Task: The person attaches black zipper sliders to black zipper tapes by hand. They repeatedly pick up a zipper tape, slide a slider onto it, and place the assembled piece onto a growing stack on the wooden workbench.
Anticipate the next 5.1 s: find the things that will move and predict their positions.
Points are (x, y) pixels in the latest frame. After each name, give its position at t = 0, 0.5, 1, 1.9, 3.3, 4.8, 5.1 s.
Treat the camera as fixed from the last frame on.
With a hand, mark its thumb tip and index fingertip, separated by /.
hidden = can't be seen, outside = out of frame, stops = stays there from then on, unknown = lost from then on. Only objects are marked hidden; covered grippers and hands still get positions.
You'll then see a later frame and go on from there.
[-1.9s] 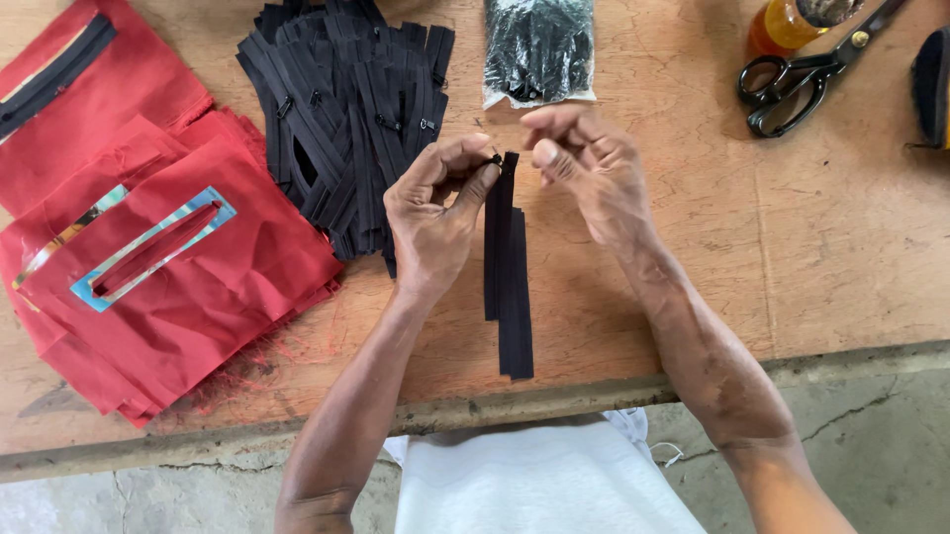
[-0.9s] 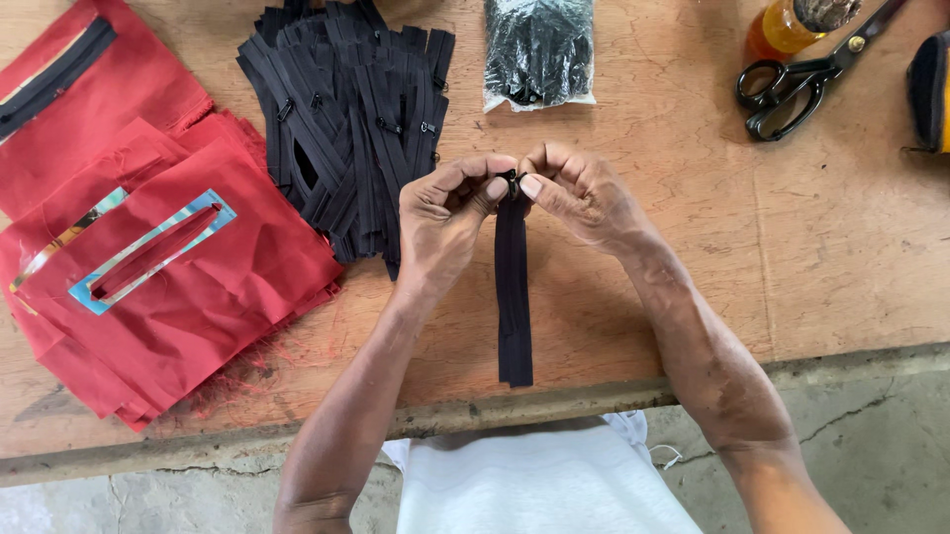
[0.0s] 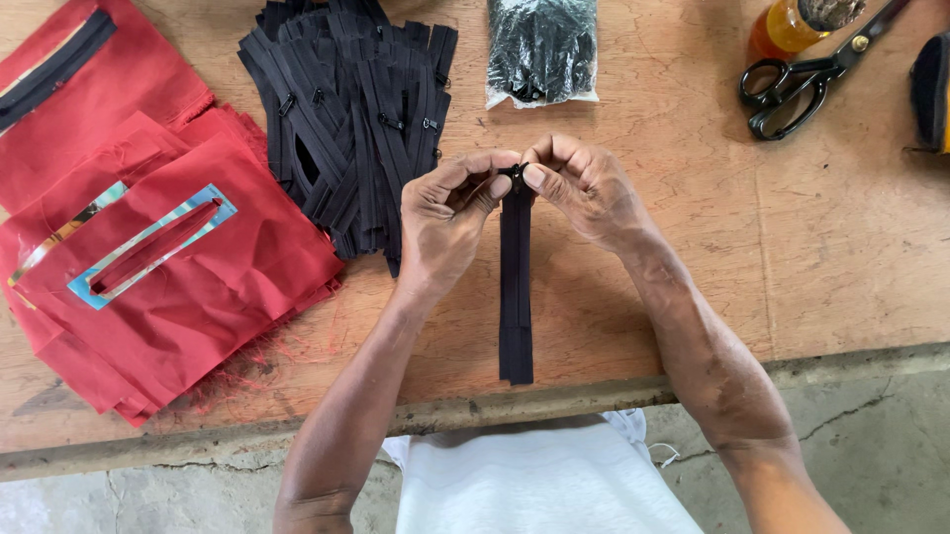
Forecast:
black zipper tape: (515, 249) (516, 251) (515, 245) (548, 249) (510, 243) (404, 154) (404, 154)
black zipper tape: (518, 300) (518, 300) (518, 300) (518, 300) (518, 300) (514, 257) (523, 257)
black zipper tape: (511, 301) (511, 301) (511, 301) (511, 301) (511, 301) (516, 263) (524, 263)
small black zipper slider: (515, 175) (516, 185) (513, 172) (506, 194) (501, 194) (409, 128) (409, 128)
left hand: (508, 184)/(512, 156) (507, 183)/(514, 168) (505, 174)/(493, 144) (495, 165)/(501, 172) (496, 160)/(499, 156) (506, 186)/(503, 155) (515, 180)/(504, 159)
right hand: (529, 175)/(525, 175) (522, 180)/(520, 182) (523, 178)/(517, 175) (503, 211)/(503, 187) (502, 197)/(510, 191) (538, 170)/(530, 160) (526, 187)/(521, 165)

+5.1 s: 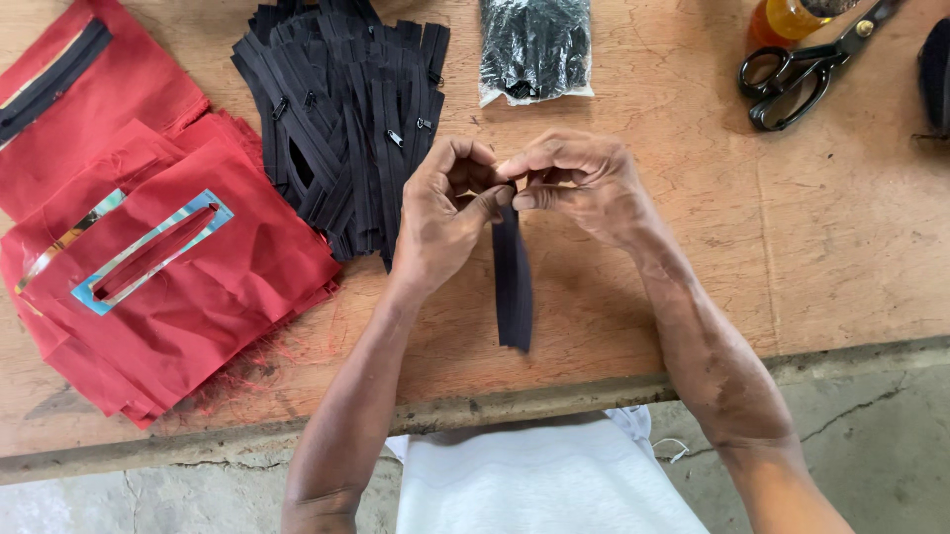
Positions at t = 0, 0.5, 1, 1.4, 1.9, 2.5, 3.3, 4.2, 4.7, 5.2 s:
black zipper tape: (512, 267) (503, 259) (509, 260) (491, 238) (503, 240) (508, 238) (515, 246) stops
small black zipper slider: hidden hidden (560, 140) (560, 140) (564, 151) (530, 189) (517, 169) (506, 160) (512, 168) (521, 169)
left hand: (505, 185)/(494, 165) (498, 175)/(492, 161) (498, 183)/(499, 180) (472, 160)/(472, 158) (500, 178)/(492, 154) (503, 172)/(493, 147) (515, 182)/(490, 136) (503, 171)/(497, 145) (507, 176)/(509, 153) (514, 179)/(517, 154)
right hand: (518, 193)/(510, 171) (518, 190)/(512, 171) (513, 186)/(518, 182) (583, 118)/(577, 111) (581, 143)/(562, 150) (538, 178)/(532, 179) (531, 163)/(526, 157) (525, 176)/(518, 160) (535, 182)/(528, 179) (536, 180)/(531, 178)

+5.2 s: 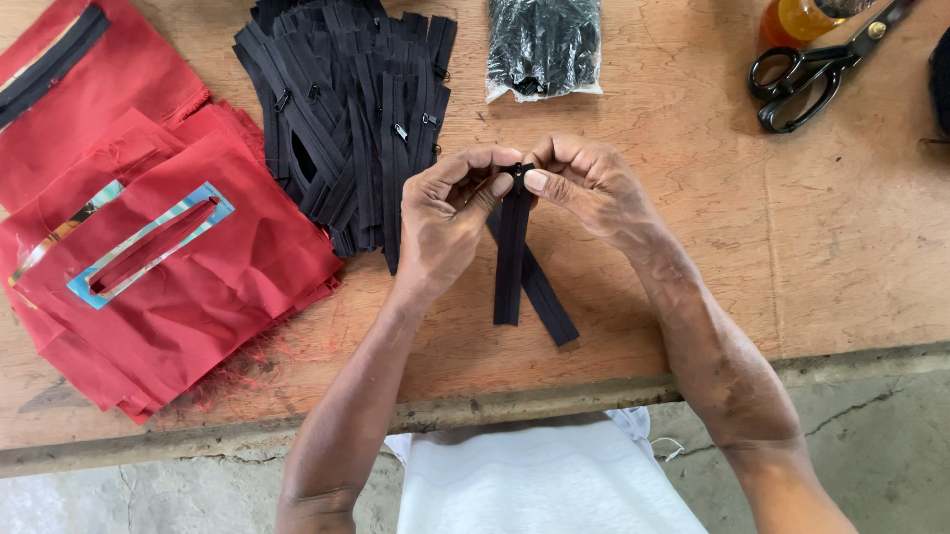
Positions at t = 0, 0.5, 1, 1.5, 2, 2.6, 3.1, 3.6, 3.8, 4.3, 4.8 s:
black zipper tape: (511, 246) (517, 245) (517, 248) (528, 249) (525, 253) (499, 237) (496, 244) (503, 194) (423, 140) (403, 119) (403, 119)
black zipper tape: (530, 271) (530, 271) (530, 271) (530, 271) (530, 271) (530, 271) (530, 271) (530, 271) (522, 267) (537, 208) (525, 238)
small black zipper slider: (517, 172) (518, 171) (518, 179) (514, 189) (507, 198) (517, 176) (513, 179) (512, 167) hidden hidden hidden
left hand: (510, 182)/(513, 156) (509, 183)/(515, 157) (513, 182)/(518, 168) (495, 161)/(509, 167) (498, 165)/(503, 171) (442, 135)/(504, 167) (501, 167)/(508, 171) (494, 166)/(478, 134) (426, 127)/(411, 108) (502, 159)/(497, 136) (511, 182)/(507, 169)
right hand: (532, 183)/(527, 180) (531, 181)/(529, 178) (527, 185)/(524, 180) (523, 190)/(527, 189) (504, 207)/(507, 191) (526, 168)/(526, 172) (515, 183)/(521, 178) (517, 174)/(524, 162) (491, 262)/(499, 233) (524, 180)/(519, 173) (543, 90)/(527, 89)

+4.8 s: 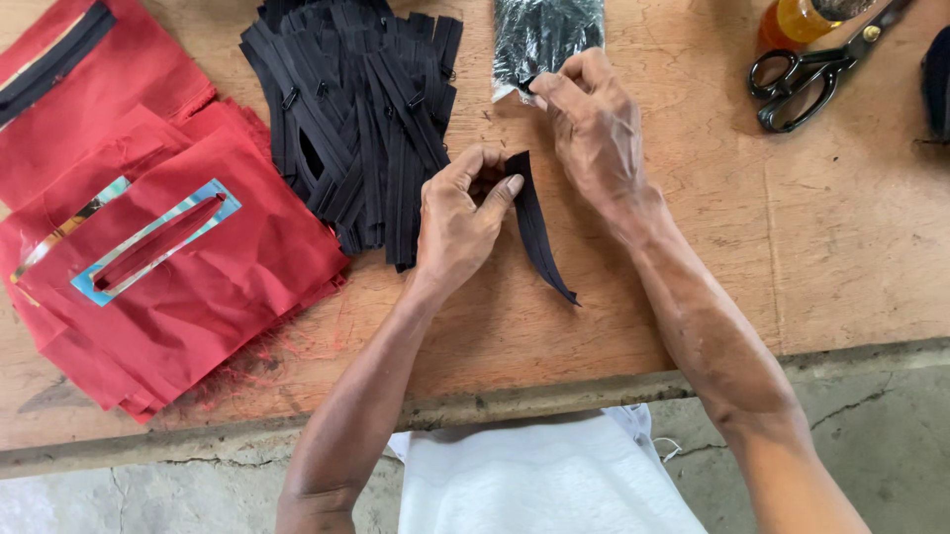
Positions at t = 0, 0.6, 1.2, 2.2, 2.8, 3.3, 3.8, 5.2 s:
black zipper tape: (534, 233) (526, 230) (529, 232) (523, 235) (533, 232) (559, 228) (551, 236) (547, 225)
small black zipper slider: hidden hidden hidden (577, 102) (546, 179) hidden hidden hidden
left hand: (519, 179)/(516, 166) (511, 175)/(511, 163) (520, 176)/(519, 163) (518, 179)/(515, 171) (523, 175)/(524, 167) (515, 162)/(525, 169) (517, 169)/(518, 163) (509, 153)/(515, 152)
right hand: (550, 89)/(534, 88) (538, 104)/(541, 112) (549, 76)/(556, 78) (584, 80)/(582, 80) (548, 161)/(543, 154) (531, 174)/(531, 171) (526, 169)/(523, 159) (527, 158)/(530, 159)

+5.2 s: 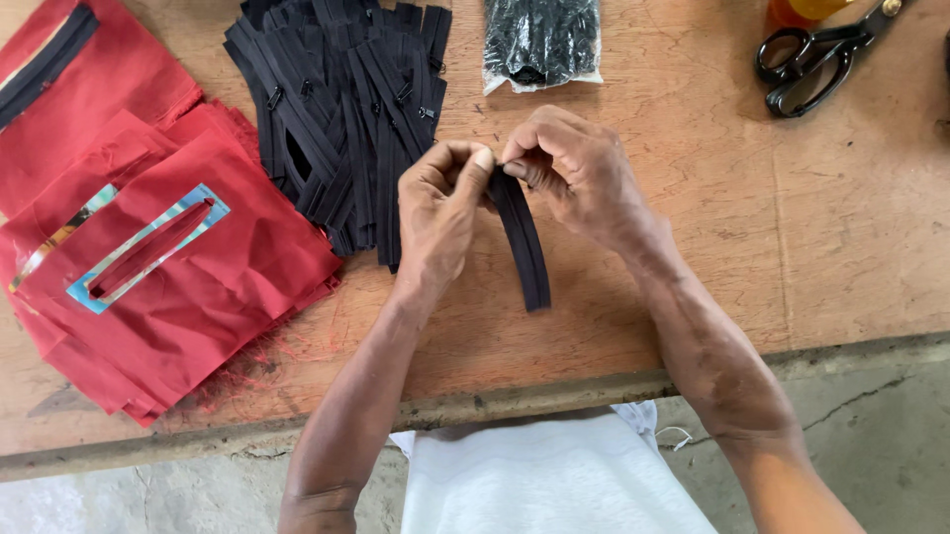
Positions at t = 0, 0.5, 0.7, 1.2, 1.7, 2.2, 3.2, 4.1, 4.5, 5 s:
small black zipper slider: hidden hidden (560, 130) (511, 158) (508, 156) (508, 156) (499, 155) (507, 159) stops
left hand: (486, 152)/(492, 151) (491, 158)/(489, 141) (500, 170)/(494, 148) (509, 174)/(487, 144) (506, 168)/(481, 150) (508, 167)/(485, 149) (491, 162)/(493, 135) (498, 170)/(500, 141) stops
right hand: (505, 157)/(508, 158) (542, 147)/(545, 155) (559, 124)/(568, 124) (522, 153)/(513, 141) (519, 151)/(517, 134) (518, 152)/(515, 135) (527, 164)/(522, 158) (526, 167)/(522, 161) (524, 165)/(524, 164) (517, 167)/(517, 164)

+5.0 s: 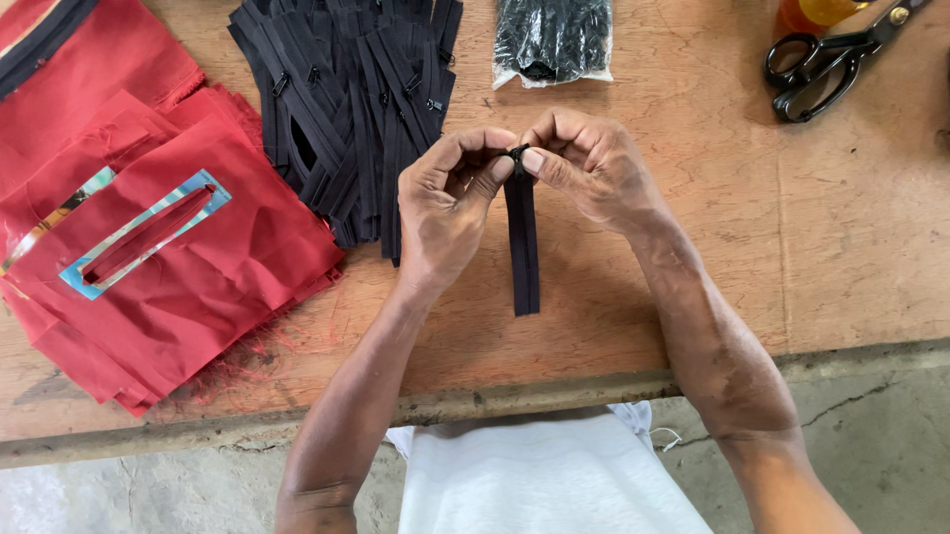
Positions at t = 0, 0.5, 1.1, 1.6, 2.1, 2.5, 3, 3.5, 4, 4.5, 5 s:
black zipper tape: (522, 233) (542, 231) (524, 222) (509, 215) (503, 224) (503, 201) (508, 177) (488, 160) (433, 116) hidden hidden
small black zipper slider: (517, 156) (511, 176) (507, 169) (512, 161) (505, 182) (498, 167) (508, 141) (488, 124) hidden hidden hidden
clear plastic bag of sliders: (554, 27) (554, 27) (554, 27) (554, 27) (554, 27) (554, 27) outside outside outside outside outside
pile of black zippers: (349, 108) (349, 108) (349, 108) (349, 108) (349, 108) (349, 108) (349, 108) (349, 108) (349, 108) (372, 109) (406, 142)
left hand: (507, 164)/(508, 138) (495, 147)/(500, 151) (460, 127)/(488, 141) (438, 121)/(508, 141) (499, 145)/(505, 142) (491, 113)/(496, 109) (506, 85)/(507, 81) (488, 61)/(485, 40) outside outside (469, 137)/(362, 16)
right hand: (526, 162)/(526, 159) (514, 171)/(522, 159) (507, 168)/(507, 164) (519, 155)/(523, 154) (505, 178)/(514, 176) (525, 99)/(541, 69) outside outside (599, 27)/outside (453, 161)/(425, 83) (479, 235)/(463, 157)

